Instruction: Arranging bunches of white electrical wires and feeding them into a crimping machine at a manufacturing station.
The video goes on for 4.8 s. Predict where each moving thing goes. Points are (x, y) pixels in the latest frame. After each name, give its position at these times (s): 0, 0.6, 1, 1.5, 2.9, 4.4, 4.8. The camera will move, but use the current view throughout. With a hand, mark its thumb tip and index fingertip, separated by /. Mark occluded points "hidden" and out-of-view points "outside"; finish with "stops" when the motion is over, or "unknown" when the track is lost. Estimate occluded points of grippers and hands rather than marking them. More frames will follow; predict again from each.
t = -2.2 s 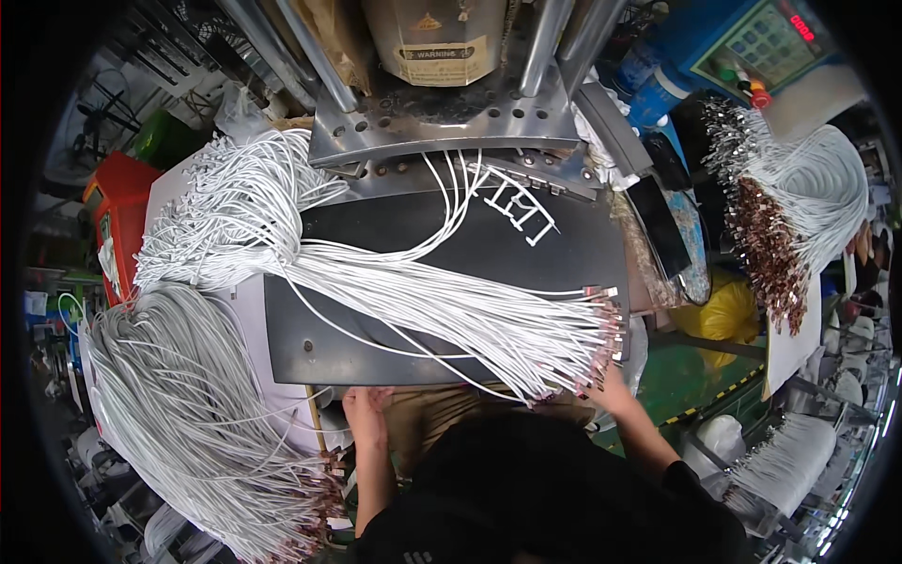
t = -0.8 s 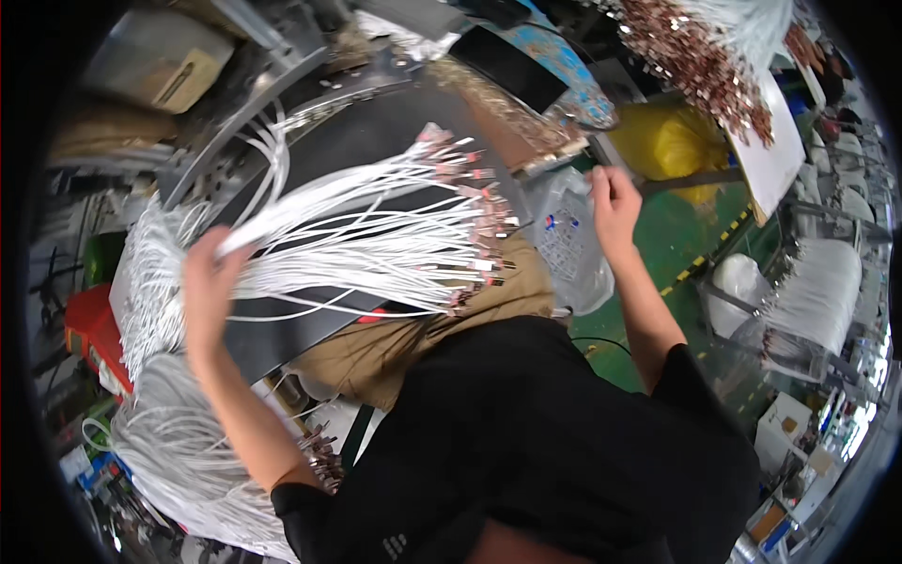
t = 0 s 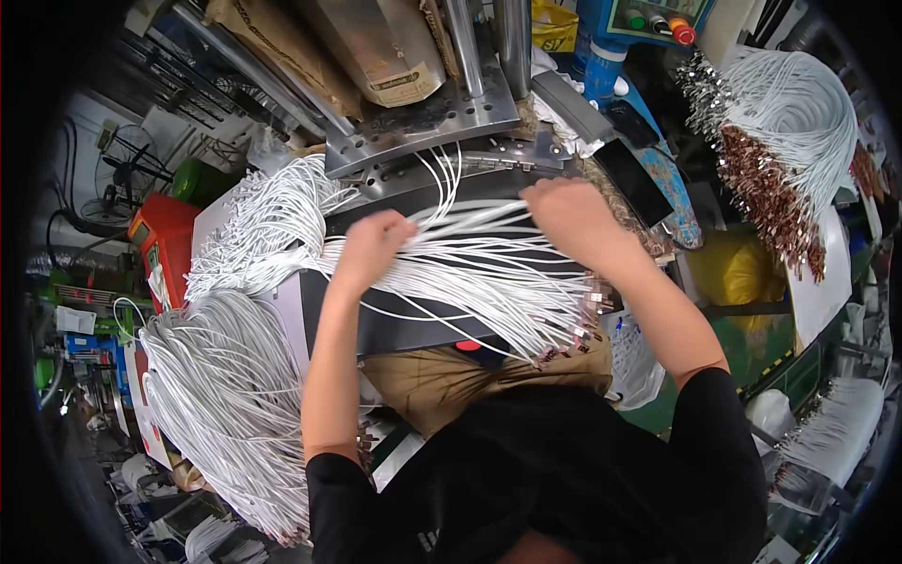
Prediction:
metal connector holder bar: (486, 159) (486, 159) (486, 159) (486, 159) (496, 182) (497, 200) (497, 200)
bunch of four white cables: (445, 180) (445, 180) (445, 180) (445, 180) (445, 180) (443, 157) (426, 147)
bunch of four white cables: (472, 216) (457, 215) (503, 257) (462, 241) (481, 253) (496, 255) (496, 255)
left hand: (406, 226)/(402, 227) (443, 190)/(430, 209) (502, 256)/(517, 274) (474, 185)/(487, 187) (498, 204)/(502, 214) (461, 145)/(441, 155) (454, 139)/(442, 155)
right hand: (524, 218)/(520, 199) (507, 222)/(494, 208) (532, 203)/(522, 196) (524, 231)/(527, 225) (511, 200)/(508, 192) (502, 141)/(503, 133) (463, 72)/(471, 68)

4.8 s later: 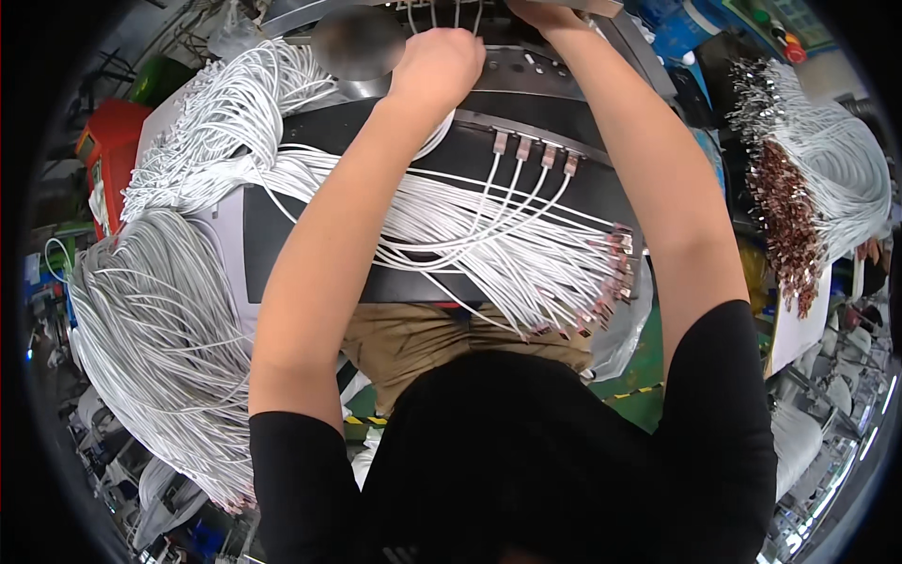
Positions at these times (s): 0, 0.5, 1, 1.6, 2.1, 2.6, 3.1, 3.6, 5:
white plastic runner: hidden hidden (519, 91) (500, 90) (500, 90) (500, 90) (500, 90) (500, 90) (512, 91)
bunch of four white cables: (444, 42) (487, 46) hidden hidden hidden hidden hidden hidden hidden
bunch of four white cables: (510, 204) (510, 204) (510, 204) (447, 47) (455, 78) stops
left hand: (480, 44)/(456, 59) (425, 65)/(412, 58) (472, 214)/(476, 198) (486, 89)/(464, 93) (435, 25)/(424, 6) (426, 32)/(426, 2) (379, 323)/(395, 343) (342, 305)/(353, 305) (521, 242)/(524, 185)
right hand: outside outside (575, 107)/(573, 83) outside (479, 6)/outside (470, 23)/(476, 1) (694, 247)/(685, 256) (574, 326)/(580, 302) (540, 143)/(531, 135)

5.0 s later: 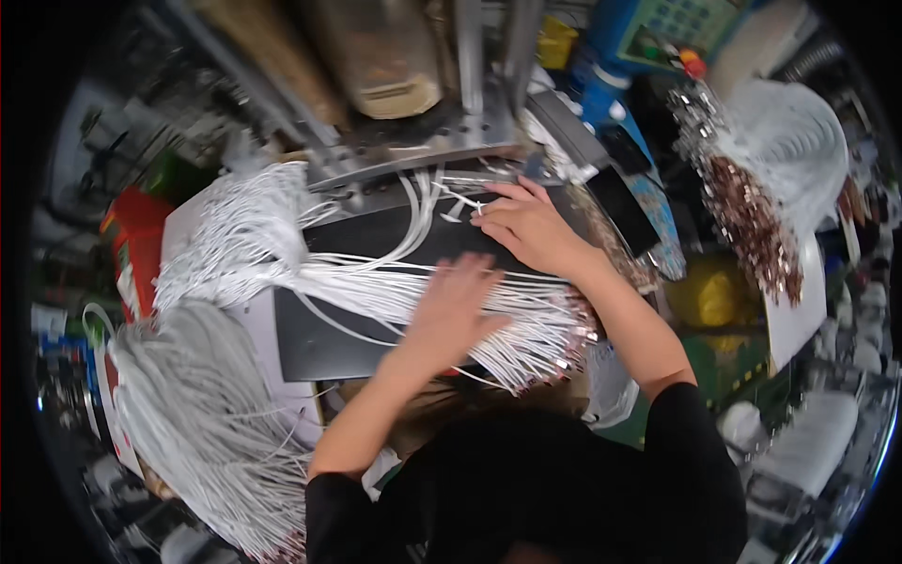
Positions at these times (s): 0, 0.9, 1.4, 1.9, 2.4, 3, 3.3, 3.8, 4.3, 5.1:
metal connector holder bar: (472, 176) (472, 176) (472, 176) (472, 176) (472, 176) (472, 176) (473, 183) (472, 205) (470, 197) (480, 207)
bunch of four white cables: hidden hidden (454, 241) (457, 209) (474, 335) (445, 268) (455, 267) (465, 275) stops
left hand: (496, 313)/(491, 268) (329, 266)/(325, 254) (442, 251)/(439, 240) (401, 227)/(388, 229) (495, 304)/(501, 325) (450, 199)/(464, 197) (468, 220)/(474, 225) (491, 239)/(492, 250) (487, 232)/(490, 242) (487, 227)/(489, 238)
right hand: (497, 232)/(491, 226) (635, 326)/(630, 328) (498, 260)/(492, 206) (513, 240)/(507, 221) (514, 258)/(502, 246) (503, 262)/(500, 252) (508, 209)/(502, 177) (505, 211)/(486, 205) (501, 211)/(489, 205) (495, 224)/(487, 214)

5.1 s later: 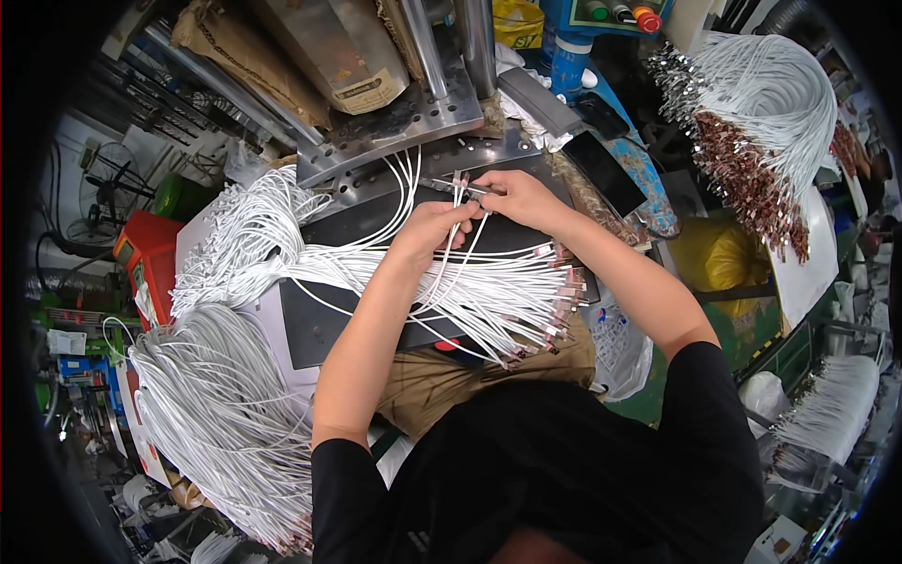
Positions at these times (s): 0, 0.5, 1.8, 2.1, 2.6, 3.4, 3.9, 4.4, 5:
white plastic runner: hidden hidden hidden hidden (382, 138) (466, 188) stops
metal connector holder bar: (465, 186) (481, 184) (467, 207) (467, 207) (467, 207) (407, 148) hidden hidden hidden
bunch of four white cables: (406, 183) (406, 183) (406, 183) (385, 161) (146, 239) hidden hidden hidden hidden
bunch of four white cables: (457, 251) (457, 250) (471, 259) (471, 259) (471, 259) (415, 211) (410, 188) (417, 178) (412, 177)
left hand: (471, 203)/(476, 214) (461, 212)/(469, 222) (382, 161)/(392, 168) (402, 166)/(416, 177) (181, 227)/(199, 234) (450, 246)/(436, 254) (415, 148)/(411, 147) (388, 141)/(377, 116) (391, 307)/(405, 318)
right hand: (480, 200)/(473, 193) (483, 206)/(489, 195) (469, 140)/(474, 132) (418, 80)/(424, 70) (418, 96)/(422, 83) (456, 141)/(455, 130) (423, 83)/(424, 79) (393, 137)/(395, 111) (591, 175)/(581, 172)

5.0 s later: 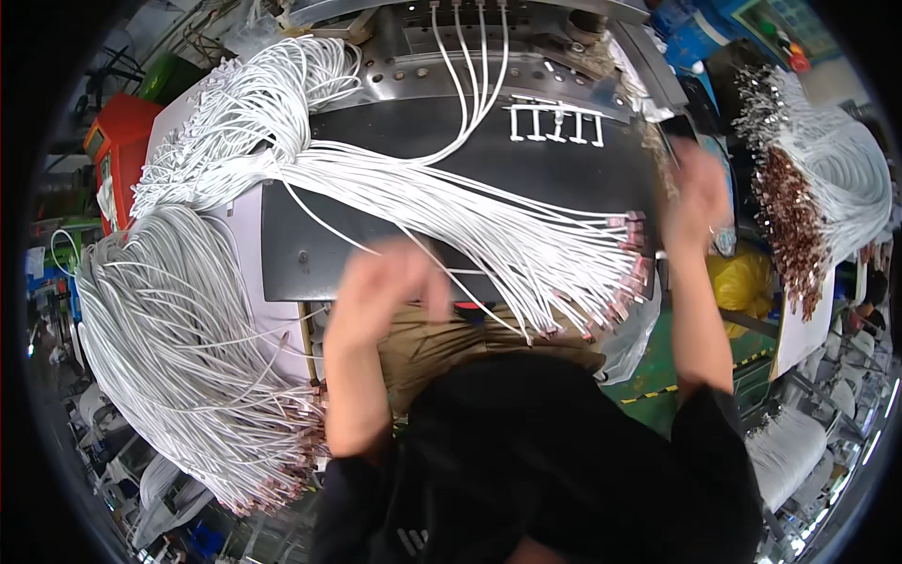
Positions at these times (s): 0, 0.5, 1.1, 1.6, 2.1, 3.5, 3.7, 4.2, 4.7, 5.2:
white plastic runner: (555, 123) (555, 123) (555, 123) (555, 123) (597, 197) hidden hidden hidden hidden hidden
bunch of four white cables: hidden hidden hidden hidden hidden (445, 130) (476, 144) (488, 148) (477, 119) (549, 209)
left hand: (425, 251)/(436, 268) (379, 299)/(394, 303) (384, 288)/(404, 286) (417, 314)/(441, 318) (485, 218)/(484, 174) (373, 139)/(364, 150) (389, 172)/(377, 173) (417, 138)/(407, 134) (451, 132)/(433, 126) (546, 225)/(547, 250)
right hand: (688, 165)/(675, 156) (611, 328)/(619, 308) (564, 267)/(572, 246) (679, 282)/(667, 301) (636, 234)/(622, 227) (538, 171)/(543, 159) (577, 157)/(585, 142) (570, 166)/(559, 134) (533, 171)/(529, 142) (574, 177)/(559, 163)

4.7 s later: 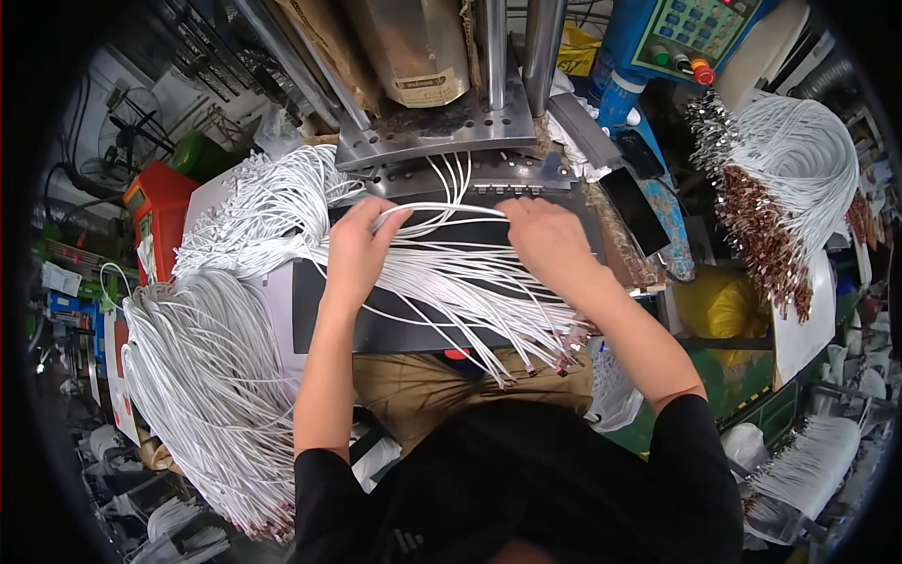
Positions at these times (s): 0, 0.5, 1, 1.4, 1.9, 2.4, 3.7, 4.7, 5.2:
metal connector holder bar: (516, 188) (516, 188) (516, 188) (500, 197) (498, 194) (505, 197) (519, 203) (508, 225) (508, 225)
bunch of four white cables: (454, 183) (454, 183) (454, 183) (454, 183) (454, 183) (454, 183) (454, 183) (437, 153) (154, 182)
bunch of four white cables: (444, 209) (507, 270) (470, 257) (475, 261) (480, 264) (484, 262) (494, 256) (505, 275) (505, 275)
left hand: (425, 220)/(413, 217) (502, 281)/(508, 301) (490, 207)/(502, 212) (500, 217)/(505, 220) (515, 225)/(519, 234) (508, 222)/(511, 234) (486, 219)/(489, 230) (450, 169)/(455, 187) (214, 178)/(229, 181)
right hand: (492, 243)/(487, 221) (526, 242)/(514, 233) (528, 248)/(524, 228) (527, 213)/(521, 191) (525, 210)/(517, 198) (521, 218)/(518, 208) (533, 229)/(531, 215) (466, 91)/(470, 78) (462, 96)/(467, 79)

